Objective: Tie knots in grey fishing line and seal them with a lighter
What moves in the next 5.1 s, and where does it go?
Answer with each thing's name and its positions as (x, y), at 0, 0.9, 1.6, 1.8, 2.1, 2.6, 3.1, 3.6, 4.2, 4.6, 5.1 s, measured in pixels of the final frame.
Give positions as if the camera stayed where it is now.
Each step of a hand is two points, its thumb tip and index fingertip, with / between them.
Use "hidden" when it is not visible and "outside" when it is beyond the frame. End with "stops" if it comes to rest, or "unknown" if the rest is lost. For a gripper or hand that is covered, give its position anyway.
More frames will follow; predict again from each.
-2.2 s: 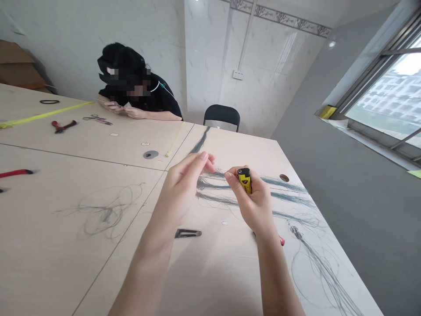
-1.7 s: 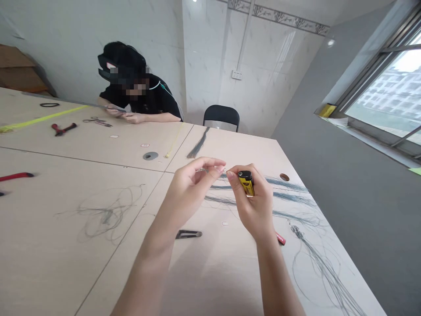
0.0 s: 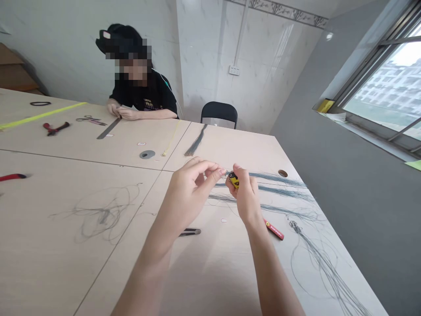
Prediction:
yellow and black lighter: (234, 181) (244, 178) (236, 183) (235, 183) (235, 183) (234, 182) (234, 182) (234, 181) (244, 176) stops
left hand: (223, 169)/(223, 178) (220, 165)/(218, 171) (223, 172)/(227, 179) (224, 172)/(226, 179) (224, 173)/(227, 179) (223, 172)/(226, 180) (223, 172)/(226, 179) (223, 172)/(225, 178) (215, 168)/(219, 174) stops
right hand: (234, 161)/(239, 188) (221, 172)/(224, 180) (235, 168)/(243, 191) (236, 169)/(244, 191) (234, 171)/(245, 191) (235, 172)/(242, 191) (235, 170)/(242, 193) (235, 170)/(243, 192) (224, 171)/(223, 177) stops

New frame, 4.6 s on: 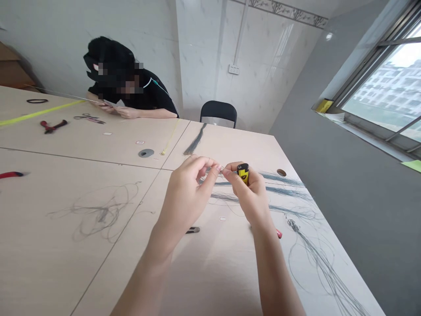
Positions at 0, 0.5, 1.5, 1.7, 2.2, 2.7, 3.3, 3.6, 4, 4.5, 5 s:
yellow and black lighter: (243, 175) (243, 175) (243, 177) (243, 176) (249, 175) (236, 178) (232, 179) stops
right hand: (225, 169)/(226, 177) (224, 169)/(224, 176) (226, 169)/(226, 177) (224, 170)/(224, 175) (230, 167)/(232, 174) (235, 157)/(238, 190) (233, 166)/(238, 190) (232, 167)/(237, 191) (233, 167)/(238, 191) (233, 166)/(237, 191) (234, 164)/(239, 191)

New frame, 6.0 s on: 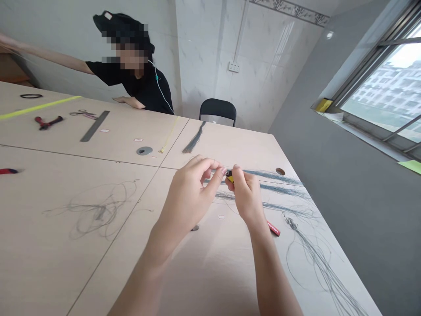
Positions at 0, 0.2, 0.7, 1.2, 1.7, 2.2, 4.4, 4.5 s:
yellow and black lighter: (230, 176) (232, 176) (244, 171) (243, 171) (255, 170) (247, 173) (334, 202) (325, 197)
grey fishing line strand: (224, 169) (224, 168) (222, 167) (222, 166) (223, 166) (225, 170) (248, 199) (248, 200)
left hand: (221, 169)/(220, 178) (221, 168)/(220, 176) (220, 164)/(220, 171) (221, 164)/(221, 172) (213, 162)/(211, 161) (224, 170)/(222, 175) unknown
right hand: (232, 166)/(236, 190) (233, 159)/(235, 189) (223, 165)/(222, 172) (226, 165)/(226, 172) (236, 165)/(237, 172) (227, 167)/(228, 175) (322, 195)/(324, 187) (314, 193)/(317, 189)

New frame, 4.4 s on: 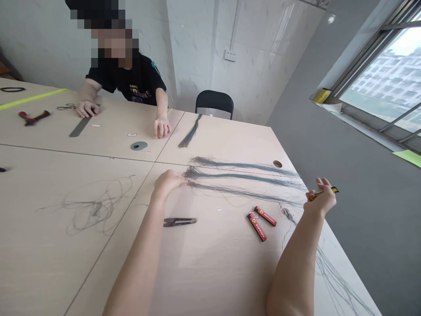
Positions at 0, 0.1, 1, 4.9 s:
yellow and black lighter: (329, 192) (320, 188) (316, 180) (317, 177)
right hand: (317, 186)/(319, 178) (310, 185)/(312, 180) (310, 181)/(307, 173) (304, 177)/(302, 171)

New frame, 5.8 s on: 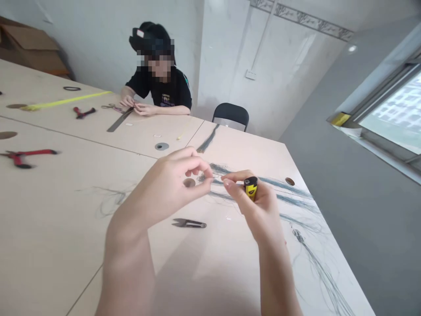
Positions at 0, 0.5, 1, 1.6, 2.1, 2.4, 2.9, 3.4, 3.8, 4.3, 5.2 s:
yellow and black lighter: (251, 189) (283, 180) (277, 180) (283, 176) (311, 177) (327, 182) (295, 177) (292, 180) (285, 181) (286, 179) (210, 203)
grey fishing line strand: (218, 178) (231, 181) (232, 179) (227, 175) (206, 164) (206, 166) (245, 174) (242, 191) (240, 194) (239, 193) (217, 155)
left hand: (206, 179)/(207, 182) (223, 180)/(222, 187) (225, 181)/(224, 186) (203, 170)/(202, 173) unknown
right hand: (226, 181)/(224, 184) (236, 180)/(235, 187) (235, 176)/(236, 185) (246, 177)/(247, 185) (285, 174)/(289, 182) (304, 176)/(305, 182) (259, 173)/(261, 183) (251, 175)/(251, 182) (246, 180)/(249, 188) (248, 178)/(251, 186) (214, 208)/(209, 207)

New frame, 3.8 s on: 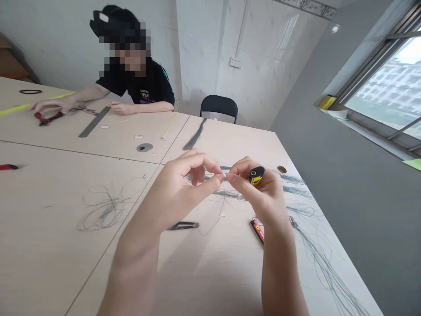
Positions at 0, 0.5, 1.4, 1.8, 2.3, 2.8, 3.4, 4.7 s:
yellow and black lighter: (256, 177) (259, 174) (197, 203) (192, 206) (190, 206) stops
black thread snips: (182, 226) (182, 226) (182, 226) (182, 226) (175, 225) (194, 206) (292, 157) (229, 182)
grey fishing line strand: (222, 191) (222, 191) (193, 152) (193, 149) (194, 150) (197, 151) (224, 151) (219, 158)
left hand: (220, 175)/(218, 180) (224, 161)/(225, 170) (189, 147)/(191, 151) (190, 149)/(191, 151) (192, 150)/(192, 152) (192, 151)/(193, 153) (206, 154)/(207, 159) (212, 156)/(217, 160)
right hand: (228, 176)/(232, 184) (230, 173)/(234, 181) (205, 206)/(200, 206) (202, 205)/(196, 205) (173, 235)/(181, 223) (185, 208)/(194, 204) (301, 146)/(286, 148) (228, 162)/(220, 180)

